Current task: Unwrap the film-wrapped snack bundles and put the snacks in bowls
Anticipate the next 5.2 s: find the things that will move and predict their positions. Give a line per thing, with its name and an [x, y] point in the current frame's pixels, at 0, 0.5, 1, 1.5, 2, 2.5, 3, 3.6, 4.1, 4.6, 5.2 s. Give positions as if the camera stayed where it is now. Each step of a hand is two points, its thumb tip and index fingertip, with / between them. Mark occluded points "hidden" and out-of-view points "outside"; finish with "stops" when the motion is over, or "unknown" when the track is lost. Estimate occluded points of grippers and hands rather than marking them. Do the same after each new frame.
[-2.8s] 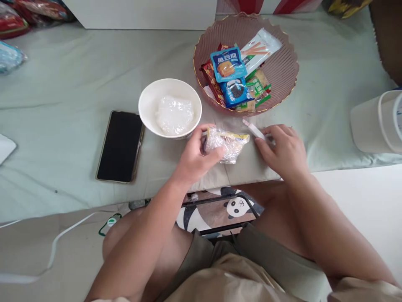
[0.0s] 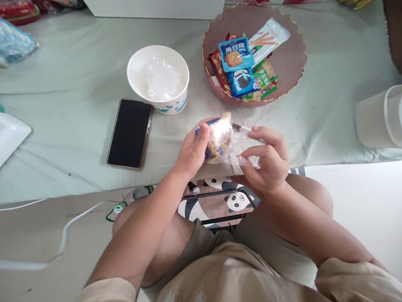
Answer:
yellow and blue snack packet bundle: [217, 138] [201, 128] [225, 159] [224, 156] [227, 158] [216, 137] [209, 134] [218, 137] [225, 144] [231, 142] [316, 91]
clear plastic film: [232, 151] [212, 157] [217, 186] [212, 187] [210, 186] [221, 142] [224, 157] [234, 120] [231, 126] [215, 139] [215, 149]
left hand: [201, 121]/[222, 121] [174, 108]/[200, 110] [231, 180]/[234, 133] [230, 159]/[230, 137] [230, 156]/[233, 140] [226, 140]/[212, 123] [211, 131]/[208, 116] [216, 124]/[219, 128] [224, 132]/[221, 125] [199, 131]/[208, 118] [171, 129]/[188, 115]
right hand: [242, 156]/[239, 158] [233, 193]/[233, 192] [236, 150]/[232, 151] [232, 156]/[231, 151] [256, 125]/[257, 125] [227, 155]/[228, 144] [259, 134]/[262, 133] [231, 151]/[237, 150] [216, 162]/[228, 142] [216, 159]/[220, 143] [298, 107]/[311, 84]

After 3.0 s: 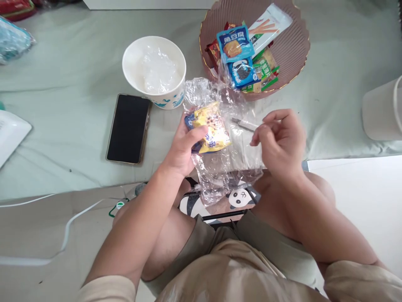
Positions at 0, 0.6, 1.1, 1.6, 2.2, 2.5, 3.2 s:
yellow and blue snack packet bundle: [208, 128] [217, 132] [224, 139] [231, 136] [320, 79] [290, 45] [290, 45]
clear plastic film: [223, 151] [233, 112] [229, 119] [214, 132] [213, 143] [212, 137] [213, 140]
left hand: [208, 123]/[206, 109] [214, 116]/[218, 121] [222, 123]/[219, 118] [196, 123]/[206, 111] [167, 122]/[185, 108] [171, 120]/[189, 105] [177, 129]/[200, 119]
right hand: [259, 127]/[262, 125] [230, 144]/[236, 143] [214, 156]/[227, 136] [215, 153]/[219, 137] [299, 95]/[314, 70] [309, 48]/outside [256, 119]/[245, 132]

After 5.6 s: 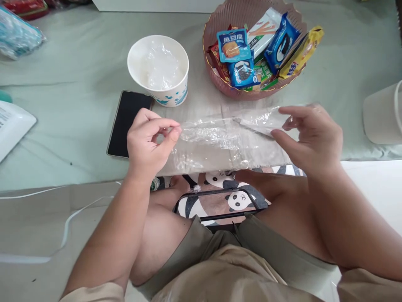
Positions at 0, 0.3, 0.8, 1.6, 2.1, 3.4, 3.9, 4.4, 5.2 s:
clear plastic film: [226, 138] [223, 135] [215, 158] [220, 129] [216, 127] [219, 143] [212, 149] [217, 148] [220, 124]
left hand: [180, 127]/[179, 126] [171, 107]/[166, 118] [198, 118]/[184, 126] [205, 149]/[188, 114] [190, 149]/[201, 146] [204, 150]/[199, 139] [200, 151]/[196, 137] [210, 154]/[213, 138] [195, 126]/[191, 122]
right hand: [271, 131]/[276, 114] [270, 124]/[277, 125] [247, 143]/[247, 115] [222, 142]/[232, 117] [229, 154]/[225, 130] [222, 146]/[220, 134] [226, 145]/[228, 147] [217, 158]/[220, 159] [216, 120]/[225, 113]

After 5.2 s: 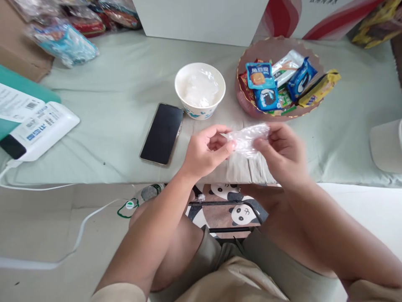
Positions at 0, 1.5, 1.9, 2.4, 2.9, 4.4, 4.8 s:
white utility knife: [277, 148] [277, 148] [277, 148] [277, 148] hidden [250, 157] [255, 156]
clear plastic film: [247, 139] [199, 90] stops
light blue snack packet bundle: [68, 44] [68, 44] [67, 51] [189, 32] [268, 151] [234, 124] [229, 123]
clear plastic film: [68, 44] [68, 44] [67, 51] [189, 32] [270, 151] [233, 121] [229, 120]
left hand: [236, 141]/[229, 136] [72, 91]/[81, 108] [61, 92]/[77, 111] [51, 77]/[73, 98] [268, 161]/[270, 143] [243, 135]/[230, 135] [233, 127]/[219, 127]
right hand: [253, 137]/[260, 132] [154, 82]/[191, 76] [57, 60]/[51, 41] [83, 74]/[75, 37] unknown

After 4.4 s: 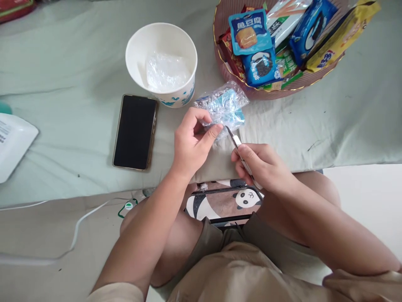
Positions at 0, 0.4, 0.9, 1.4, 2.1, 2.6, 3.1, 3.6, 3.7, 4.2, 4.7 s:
white utility knife: [241, 151] [248, 148] [292, 121] [298, 134] stops
light blue snack packet bundle: [222, 109] [219, 111] [237, 127] [230, 136] [220, 135] [229, 138] [234, 148] [254, 132] [254, 132] [257, 138] [251, 134]
clear plastic film: [221, 106] [219, 110] [244, 131] [234, 143] [229, 160] [226, 142] [221, 143] [256, 115] [259, 114] [230, 128] [224, 135]
left hand: [227, 127]/[213, 128] [210, 118]/[197, 119] [233, 134]/[227, 111] [216, 117]/[215, 120] [189, 104]/[191, 117] [196, 109]/[200, 120] [181, 103]/[187, 112] [239, 149]/[231, 154] [237, 149]/[234, 158] [188, 106]/[190, 132] [237, 115]/[206, 139]
right hand: [235, 145]/[235, 164] [246, 147]/[241, 162] [288, 128]/[283, 128] [242, 150]/[236, 154] [255, 177]/[253, 181] [261, 139]/[254, 129] [235, 149]/[238, 122] [250, 138]/[265, 114] [252, 136]/[267, 115] [277, 118]/[268, 109] [259, 114]/[236, 120]

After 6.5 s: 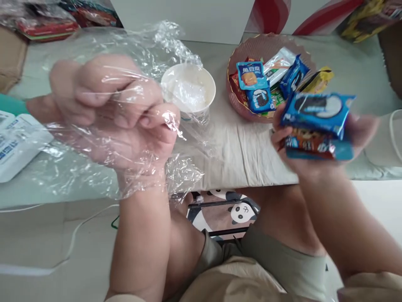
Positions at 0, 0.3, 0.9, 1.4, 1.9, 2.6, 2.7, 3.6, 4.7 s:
light blue snack packet bundle: [317, 126] [262, 90] stops
clear plastic film: [126, 117] [134, 121] [189, 148] [241, 163] [231, 177] [217, 150] [214, 152] [235, 166] [212, 181]
black smartphone: [157, 142] [157, 142] [157, 142] [157, 142] [157, 142] [157, 142] [157, 142] [157, 142] [159, 132]
left hand: [90, 72]/[94, 108] [98, 67]/[134, 105] [106, 113]/[173, 127] [197, 165]/[195, 167] [229, 162]/[223, 163] [183, 134]/[183, 148] [186, 132]/[187, 143] [200, 149]/[191, 135] [176, 141]/[157, 118]
right hand: [340, 107]/[308, 103] [287, 68]/[290, 31] [235, 161]/[222, 136] [286, 130]/[280, 147] [246, 152]/[239, 152] [261, 144]/[260, 124] [247, 163]/[256, 127] [270, 171]/[279, 136] [245, 176]/[245, 180]

